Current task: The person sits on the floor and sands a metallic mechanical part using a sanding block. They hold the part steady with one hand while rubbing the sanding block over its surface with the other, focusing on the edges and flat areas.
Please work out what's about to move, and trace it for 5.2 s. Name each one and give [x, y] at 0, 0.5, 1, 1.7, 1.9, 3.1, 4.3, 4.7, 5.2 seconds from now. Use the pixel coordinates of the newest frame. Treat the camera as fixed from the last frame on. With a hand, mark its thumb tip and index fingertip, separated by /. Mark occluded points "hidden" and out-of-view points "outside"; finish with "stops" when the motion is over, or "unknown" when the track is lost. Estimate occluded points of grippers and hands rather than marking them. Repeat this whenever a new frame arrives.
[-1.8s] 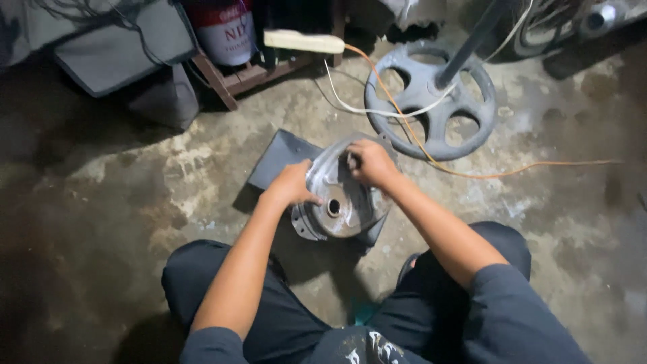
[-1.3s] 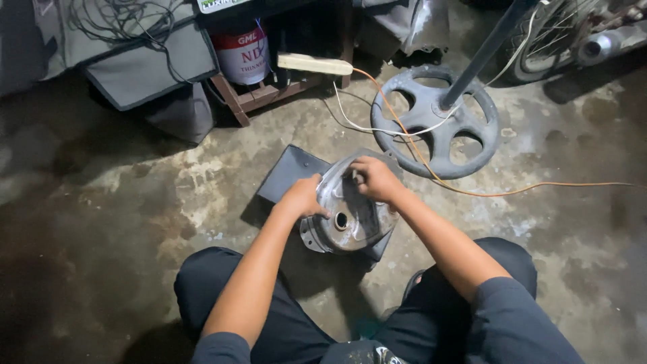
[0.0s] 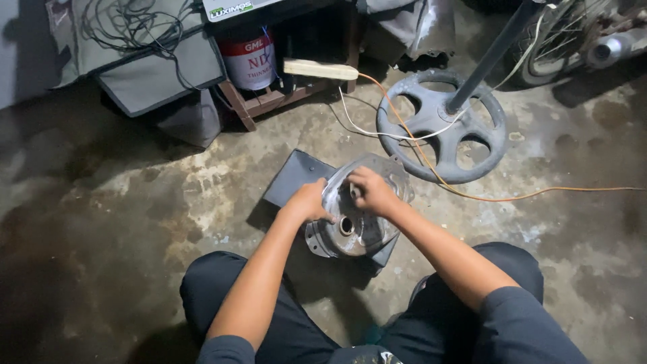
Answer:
left hand: [334, 223]/[324, 187] [334, 221]/[323, 187] [332, 222]/[321, 187] [331, 223]/[321, 187] [332, 223]/[321, 188] [331, 222]/[320, 187] [334, 220]/[320, 187] [347, 212]/[323, 179] [348, 213]/[328, 178]
right hand: [352, 202]/[348, 184] [366, 186]/[356, 174] [363, 187]/[355, 174] [361, 192]/[354, 173] [364, 189]/[355, 170] [364, 189]/[356, 173] [365, 189]/[358, 170] [354, 201]/[342, 178] [355, 198]/[347, 174]

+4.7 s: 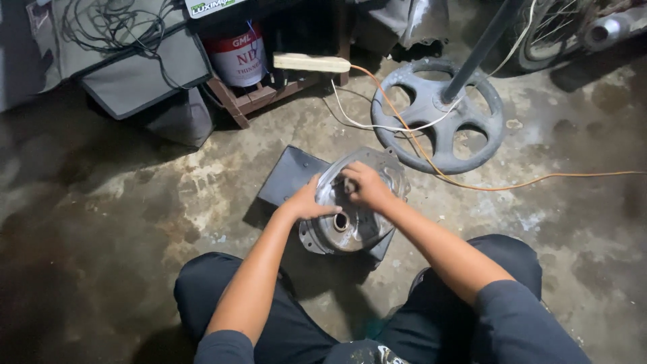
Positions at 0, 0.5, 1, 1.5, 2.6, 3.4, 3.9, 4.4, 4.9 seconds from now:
folded brown sandpaper: [349, 185] [352, 180] [358, 171] [356, 170] [350, 175] [353, 178] [349, 180] [354, 170] [371, 167]
right hand: [352, 196]/[340, 174] [354, 193]/[345, 170] [361, 182]/[351, 164] [359, 180]/[350, 163] [355, 183]/[346, 170] [356, 186]/[347, 174] [354, 189]/[343, 176] [358, 181]/[352, 165] [370, 172]/[368, 167]

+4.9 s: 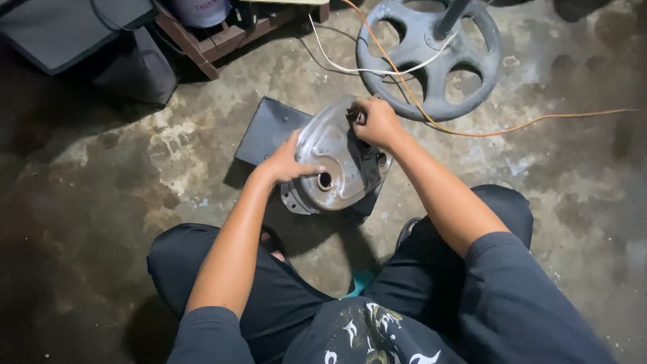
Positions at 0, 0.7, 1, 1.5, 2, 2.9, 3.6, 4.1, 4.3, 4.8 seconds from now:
folded brown sandpaper: [358, 116] [327, 145] [323, 147] [322, 153] [321, 149] [323, 148] [365, 102] [339, 126] [337, 136] [329, 129]
left hand: [328, 169]/[308, 131] [328, 169]/[305, 131] [324, 168]/[306, 129] [321, 171]/[305, 129] [327, 172]/[307, 128] [327, 173]/[307, 130] [328, 172]/[304, 129] [322, 171]/[303, 129] [315, 173]/[303, 131] [321, 175]/[307, 132]
right hand: [356, 122]/[354, 116] [329, 146]/[321, 137] [323, 149]/[319, 143] [320, 156]/[316, 149] [321, 150]/[314, 141] [322, 150]/[314, 141] [364, 108]/[358, 97] [335, 123]/[335, 113] [317, 152]/[305, 131] [304, 173]/[315, 136]

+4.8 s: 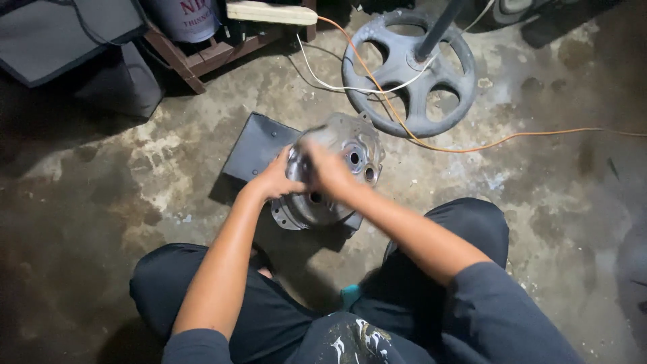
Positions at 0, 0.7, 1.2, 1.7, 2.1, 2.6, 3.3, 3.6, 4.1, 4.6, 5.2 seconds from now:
folded brown sandpaper: [316, 143] [314, 132] [310, 143] [327, 133] [311, 146] [323, 137] [314, 147] [312, 149] [333, 130] [317, 138] [310, 149]
left hand: [309, 188]/[295, 146] [313, 188]/[282, 149] [308, 188]/[284, 150] [316, 191]/[288, 151] [310, 188]/[286, 151] [316, 190]/[291, 152] [312, 186]/[292, 151] [309, 186]/[289, 150] [318, 190]/[293, 152] [315, 189]/[292, 152] [297, 184]/[283, 147]
right hand: [293, 185]/[303, 150] [311, 161]/[306, 131] [294, 192]/[301, 149] [320, 159]/[314, 133] [313, 173]/[302, 152] [314, 168]/[310, 138] [301, 180]/[300, 142] [293, 190]/[292, 156] [328, 156]/[320, 124] [302, 191]/[303, 144] [304, 175]/[294, 154]

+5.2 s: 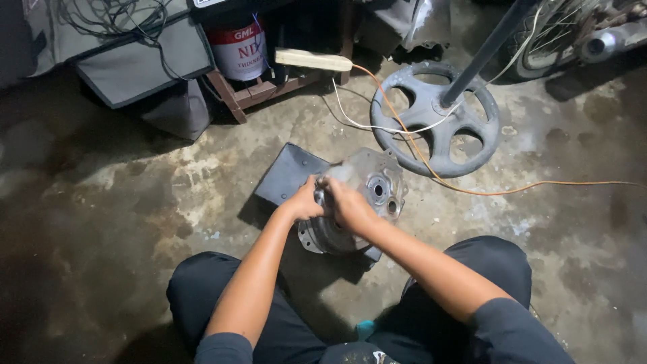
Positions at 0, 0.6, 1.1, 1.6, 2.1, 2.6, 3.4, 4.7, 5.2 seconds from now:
folded brown sandpaper: [339, 176] [340, 175] [357, 161] [338, 180] [357, 179] [368, 152] [351, 183] [364, 182] [341, 197]
left hand: [322, 208]/[311, 173] [328, 211]/[318, 175] [341, 214]/[319, 178] [322, 209]/[319, 176] [344, 176]/[335, 156] [354, 142]/[344, 135] [326, 175]/[316, 169] [329, 178]/[320, 169] [320, 166]/[320, 168]
right hand: [330, 199]/[324, 179] [327, 209]/[328, 174] [348, 182]/[347, 163] [327, 208]/[319, 188] [364, 163]/[361, 144] [365, 155]/[366, 147] [352, 200]/[347, 171] [373, 202]/[358, 173] [336, 214]/[343, 186]

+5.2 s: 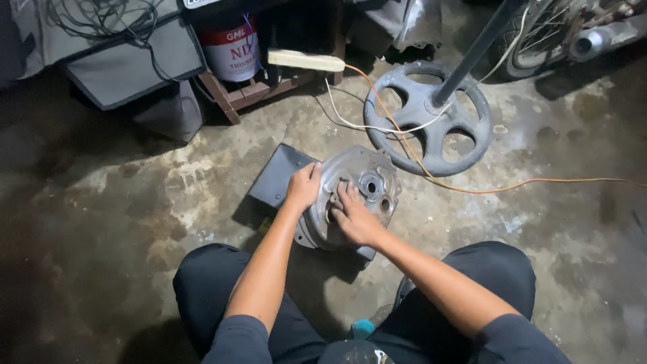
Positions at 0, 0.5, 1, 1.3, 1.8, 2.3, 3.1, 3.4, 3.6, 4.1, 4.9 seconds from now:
folded brown sandpaper: [341, 195] [343, 190] [343, 187] [343, 185] [339, 198] [346, 178] [341, 192] [340, 191] [345, 184] [344, 181] [340, 190]
right hand: [336, 212]/[342, 185] [334, 201]/[344, 181] [335, 198]/[343, 179] [333, 195]/[342, 176] [329, 217]/[331, 193] [343, 194]/[346, 173] [332, 212]/[335, 185] [326, 213]/[335, 187] [332, 195]/[344, 177] [336, 195]/[339, 173] [327, 208]/[330, 183]

